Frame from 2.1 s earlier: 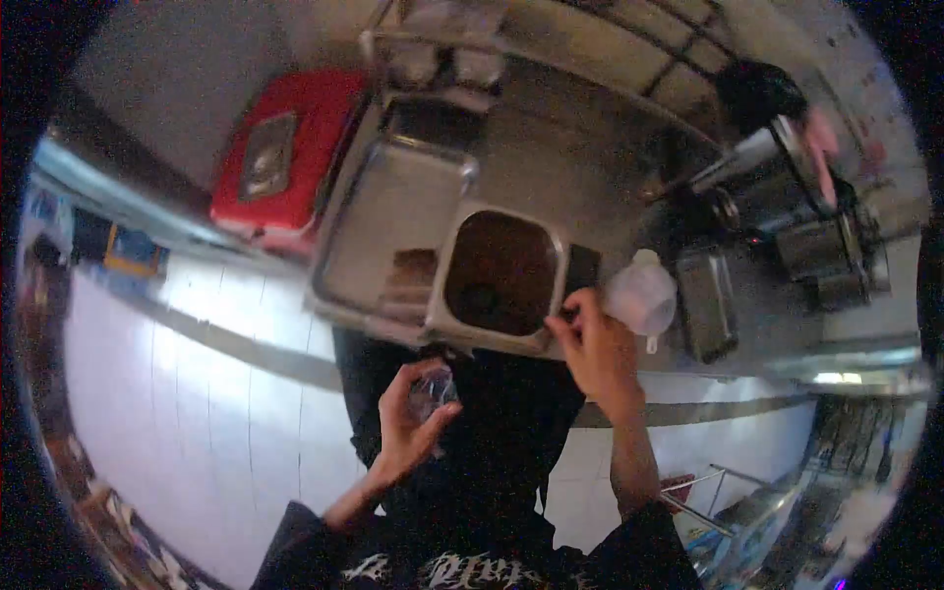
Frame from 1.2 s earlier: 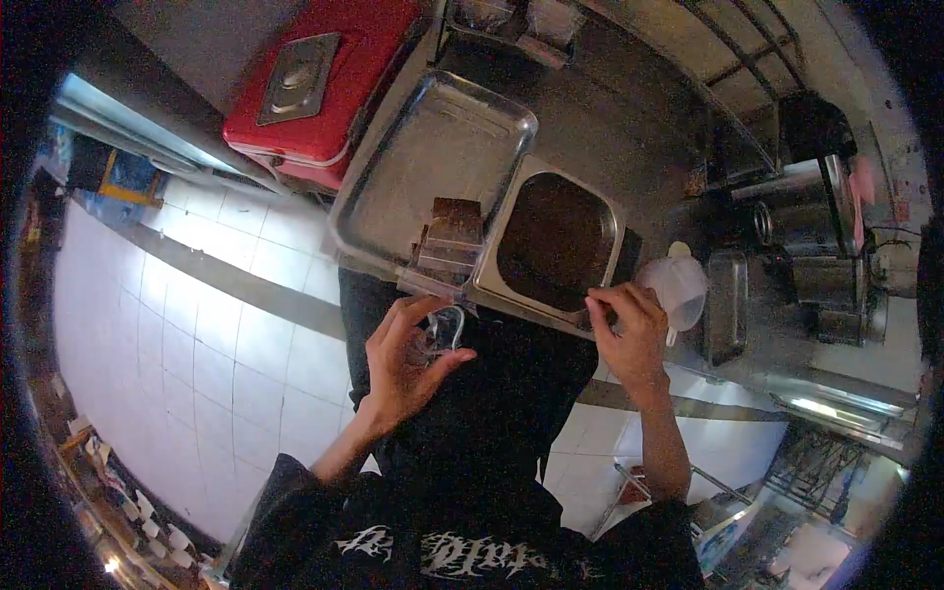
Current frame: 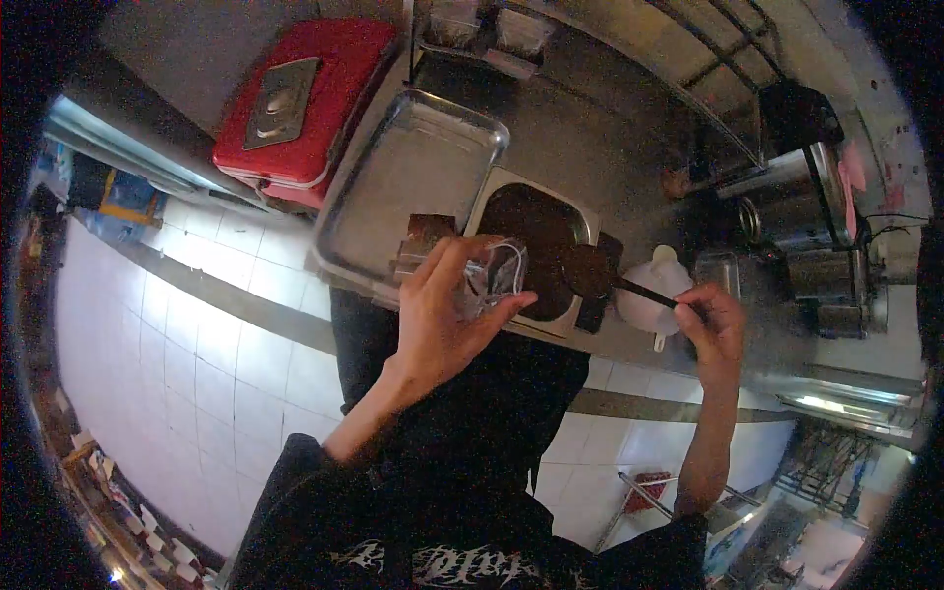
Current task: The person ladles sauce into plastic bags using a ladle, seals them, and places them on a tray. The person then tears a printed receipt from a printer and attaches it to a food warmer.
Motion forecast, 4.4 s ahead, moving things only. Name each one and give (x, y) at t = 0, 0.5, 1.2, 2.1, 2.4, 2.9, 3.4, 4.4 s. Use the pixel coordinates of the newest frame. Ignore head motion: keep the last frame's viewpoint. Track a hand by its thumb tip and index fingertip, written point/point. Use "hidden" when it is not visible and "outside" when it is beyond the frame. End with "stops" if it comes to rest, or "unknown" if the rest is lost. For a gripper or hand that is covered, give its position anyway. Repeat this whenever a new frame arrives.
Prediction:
black ladle: (625, 285) (677, 260) (686, 264) (706, 262) (697, 280) (687, 291) (691, 292) (541, 318)
small clear zip bag: (493, 277) (553, 263) (563, 265) (571, 263) (572, 267) (571, 271) (569, 272) (476, 297)
left hand: (524, 296)/(494, 239) (577, 291)/(550, 227) (595, 288)/(570, 223) (601, 292)/(573, 224) (601, 293)/(572, 224) (601, 303)/(567, 228) (601, 301)/(568, 230) (513, 316)/(478, 257)
right hand: (676, 311)/(682, 304) (730, 293)/(738, 280) (743, 292)/(754, 281) (765, 301)/(778, 295) (758, 308)/(767, 307) (745, 315)/(758, 314) (749, 318)/(760, 317) (582, 339)/(594, 328)

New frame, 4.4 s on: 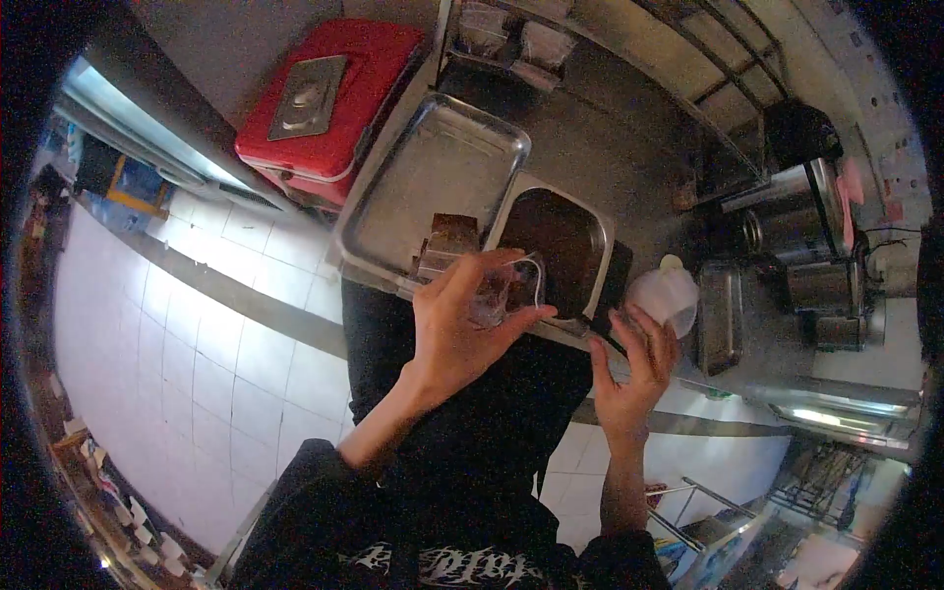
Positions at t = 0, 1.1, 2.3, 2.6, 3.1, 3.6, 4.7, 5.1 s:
small clear zip bag: (506, 292) (468, 316) (452, 243) stops
small clear zip bag: hidden hidden hidden (438, 368) (530, 304) (560, 336) (534, 325) (508, 329)
stack of empty plastic bags: hidden hidden (394, 358) (417, 362) (453, 376) (494, 390) (439, 389) (422, 388)
left hand: (544, 309)/(516, 251) (466, 314)/(467, 300) (387, 292)/(383, 282) (411, 296)/(408, 290) (520, 365)/(518, 351) (533, 377)/(532, 355) (517, 366)/(503, 367) (516, 391)/(507, 374)
right hand: (602, 336)/(613, 325) (503, 315)/(495, 290) (431, 390)/(426, 375) (464, 401)/(468, 389) (529, 361)/(534, 357) (526, 369)/(542, 364) (555, 352)/(569, 370) (535, 359)/(542, 343)

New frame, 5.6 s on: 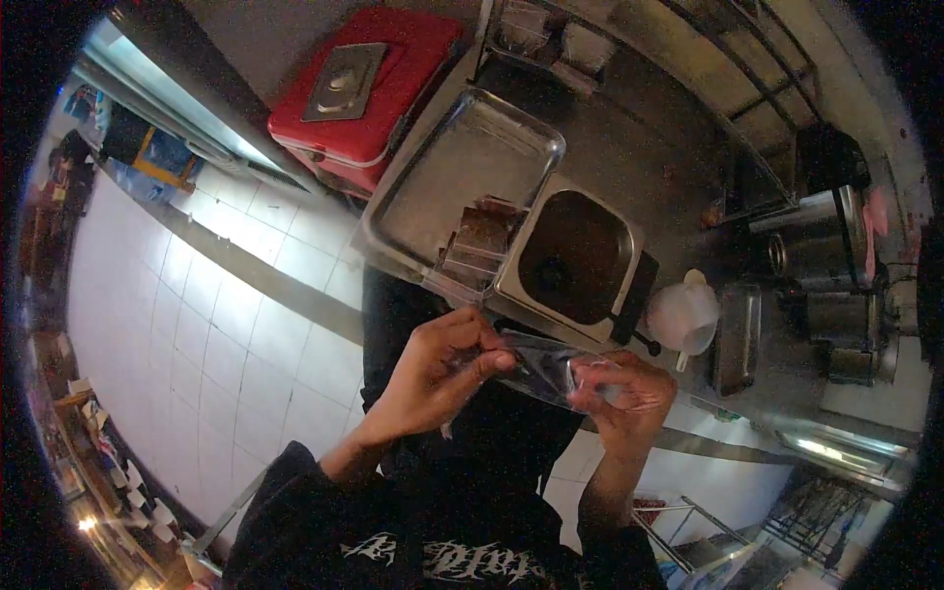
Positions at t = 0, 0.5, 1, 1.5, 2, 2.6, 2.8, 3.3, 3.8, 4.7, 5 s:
black ladle: (600, 310) (600, 310) (600, 310) (600, 310) (612, 298) (602, 307) (602, 303) (660, 290) (695, 277) (709, 273) (715, 278)
small clear zip bag: (550, 370) (551, 359) (517, 355) (511, 349) (484, 338) (469, 333) (474, 319) (538, 279) (563, 272) (605, 270) (609, 273)
stack of empty plastic bags: (451, 419) (445, 391) (439, 363) hidden hidden hidden hidden hidden hidden hidden hidden
left hand: (508, 363)/(504, 348) (500, 355)/(499, 340) (522, 392)/(581, 360) (529, 380)/(519, 313) (515, 366)/(491, 307) (496, 361)/(473, 304) (501, 346)/(477, 286) (566, 309)/(544, 240) (594, 301)/(577, 230) (629, 298)/(620, 223) (632, 298)/(624, 225)
right hand: (561, 395)/(581, 371) (562, 403)/(591, 360) (543, 394)/(570, 365) (632, 319)/(654, 314) (632, 312)/(638, 304) (616, 310)/(622, 309) (619, 313)/(624, 313) (697, 313)/(704, 309) (737, 307)/(741, 303) (750, 308)/(764, 302) (751, 313)/(770, 313)

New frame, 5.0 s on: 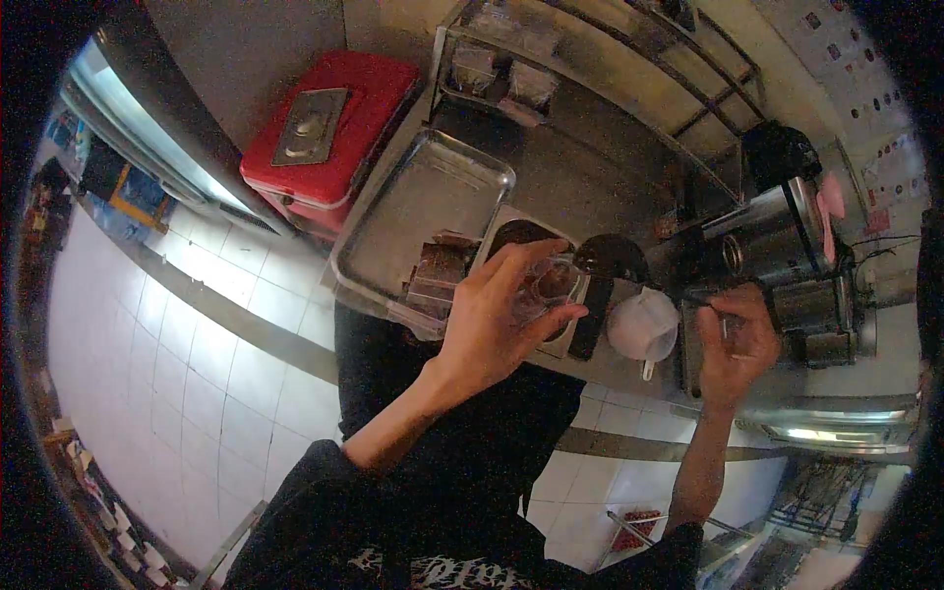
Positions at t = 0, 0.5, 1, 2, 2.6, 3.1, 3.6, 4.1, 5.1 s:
black ladle: (652, 282) (658, 289) (647, 298) (547, 326) stops
small clear zip bag: (549, 289) (551, 291) (551, 291) (508, 300) (507, 338) (471, 253) (463, 202) (456, 234) (456, 234)
stack of empty plastic bags: hidden hidden hidden hidden (453, 382) (433, 305) (360, 271) (387, 337) hidden
left hand: (574, 309)/(558, 244) (580, 312)/(563, 248) (581, 314)/(563, 248) (534, 322)/(516, 260) (478, 336)/(479, 320) (443, 254)/(450, 241) (350, 207)/(359, 218) (363, 264)/(373, 262) (485, 343)/(478, 326)
right hand: (696, 310)/(714, 307) (706, 315)/(720, 312) (695, 319)/(709, 317) (575, 348)/(589, 332) (532, 339)/(534, 319) (475, 248)/(465, 221) (466, 189)/(470, 182) (405, 327)/(401, 302) (497, 345)/(500, 336)

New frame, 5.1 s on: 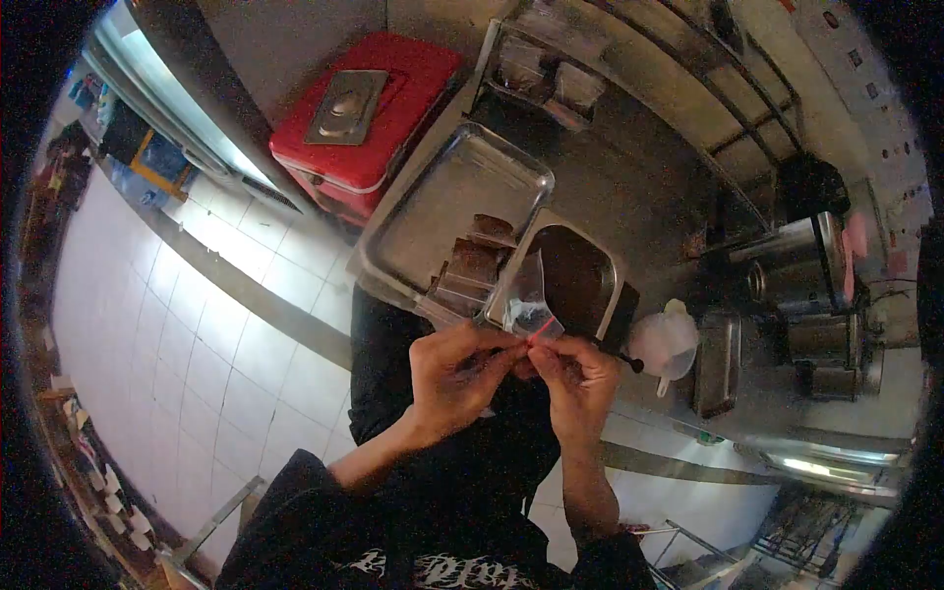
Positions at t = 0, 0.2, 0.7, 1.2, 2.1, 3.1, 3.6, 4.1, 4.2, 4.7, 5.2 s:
black ladle: (597, 342) (597, 342) (597, 342) (597, 342) (597, 342) (597, 342) (587, 324) (576, 333) (576, 334) (600, 329) (647, 321)
small clear zip bag: (529, 302) (544, 305) (532, 323) (548, 311) (548, 368) (517, 395) (464, 376) (463, 369) (463, 369) (468, 335) (536, 310)
stack of empty plastic bags: hidden hidden hidden hidden (452, 431) (419, 380) hidden hidden hidden hidden hidden
left hand: (518, 352)/(514, 335) (523, 364)/(522, 345) (525, 385)/(511, 375) (531, 372)/(515, 370) (505, 377)/(502, 362) (515, 416)/(524, 363) (489, 399)/(470, 351) (491, 393)/(469, 338) (490, 392)/(468, 338) (499, 358)/(474, 302) (562, 338)/(545, 273)
right hand: (529, 355)/(533, 345) (532, 360)/(539, 351) (530, 378)/(547, 376) (534, 367)/(553, 378) (554, 402)/(579, 363) (577, 371)/(598, 367) (612, 340)/(618, 332) (592, 343)/(592, 337) (590, 343)/(593, 337) (613, 344)/(617, 341) (676, 346)/(681, 340)

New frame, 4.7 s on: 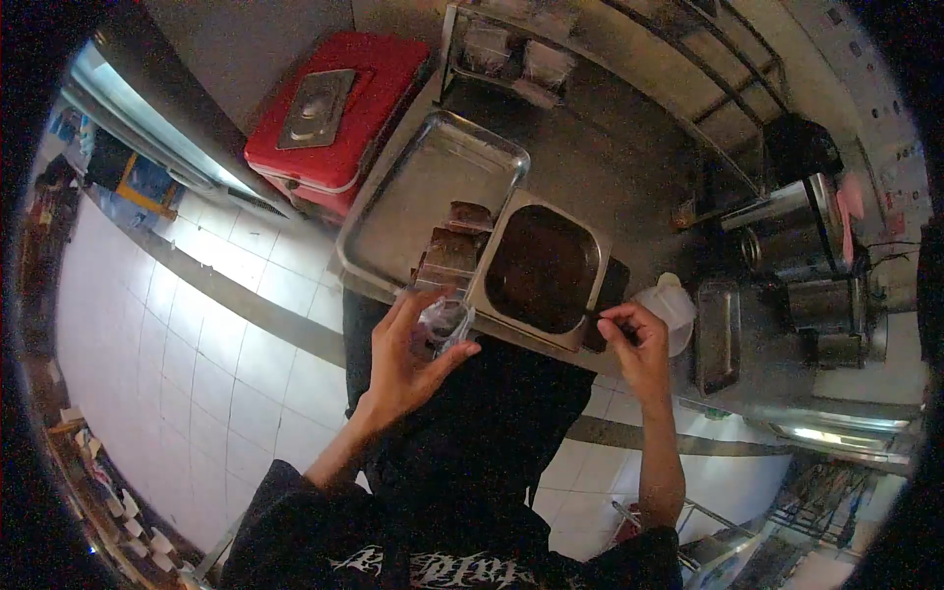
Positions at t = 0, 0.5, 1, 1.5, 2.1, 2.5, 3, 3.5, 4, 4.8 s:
black ladle: (583, 308) (629, 297) (666, 279) (680, 277) (678, 284) (669, 297) (665, 306) (663, 301) (661, 286) (578, 336)
small clear zip bag: (444, 324) (510, 294) (549, 280) (569, 279) (574, 284) (574, 287) (575, 291) (574, 291) (565, 286) (587, 294)
left hand: (477, 346)/(448, 290) (540, 322)/(516, 255) (579, 309)/(553, 241) (597, 307)/(577, 241) (598, 308)/(585, 244) (598, 309)/(591, 243) (604, 316)/(596, 244) (601, 315)/(594, 240) (585, 315)/(575, 239) (567, 349)/(548, 245)
right hand: (601, 323)/(606, 320) (667, 322)/(672, 314) (710, 310)/(717, 297) (720, 304)/(731, 295) (716, 314)/(733, 305) (718, 321)/(730, 319) (713, 326)/(724, 326) (709, 327)/(719, 324) (683, 328)/(693, 322) (617, 307)/(614, 296)

